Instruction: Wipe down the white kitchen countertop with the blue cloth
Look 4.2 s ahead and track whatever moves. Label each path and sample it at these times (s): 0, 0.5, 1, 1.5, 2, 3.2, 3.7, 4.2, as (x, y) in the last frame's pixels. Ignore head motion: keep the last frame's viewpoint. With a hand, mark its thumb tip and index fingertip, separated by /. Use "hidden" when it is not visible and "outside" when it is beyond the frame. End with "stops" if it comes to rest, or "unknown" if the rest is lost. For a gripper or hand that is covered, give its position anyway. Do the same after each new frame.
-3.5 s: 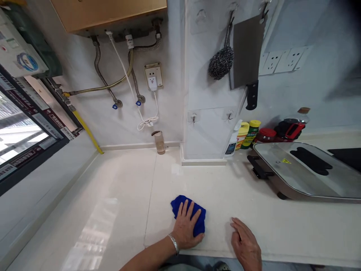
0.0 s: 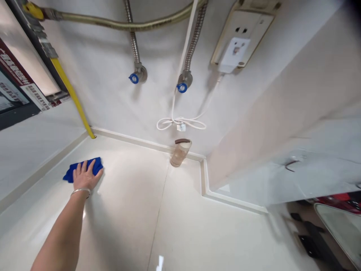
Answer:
blue cloth: (83, 169) (44, 217) (76, 251) (163, 266) outside outside outside (23, 259)
left hand: (102, 168)/(93, 161) (72, 204)/(58, 199) (103, 249)/(88, 229) outside/(179, 258) outside outside outside/(84, 258) (66, 233)/(42, 229)

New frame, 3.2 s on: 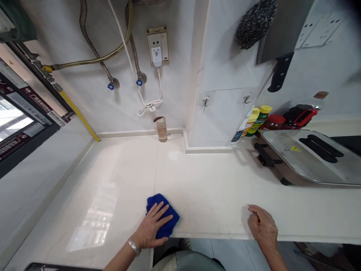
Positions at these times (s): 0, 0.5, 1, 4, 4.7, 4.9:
blue cloth: (163, 215) (104, 210) (79, 207) (160, 160) (191, 197) (190, 201)
left hand: (165, 239)/(173, 217) (113, 218)/(113, 203) (98, 192)/(83, 195) (171, 166)/(167, 155) (197, 218)/(203, 196) (193, 222)/(202, 200)

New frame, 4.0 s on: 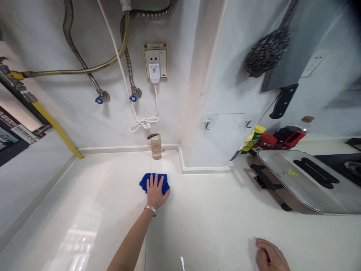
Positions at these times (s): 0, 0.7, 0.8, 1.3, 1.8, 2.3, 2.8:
blue cloth: (155, 183) (193, 234) (192, 240) (193, 240) (193, 241) (187, 225) (182, 207)
left hand: (168, 190)/(162, 177) (201, 263)/(207, 233) outside/(207, 241) (196, 266)/(201, 251) (197, 267)/(203, 255) (176, 205)/(178, 213) (179, 182)/(183, 187)

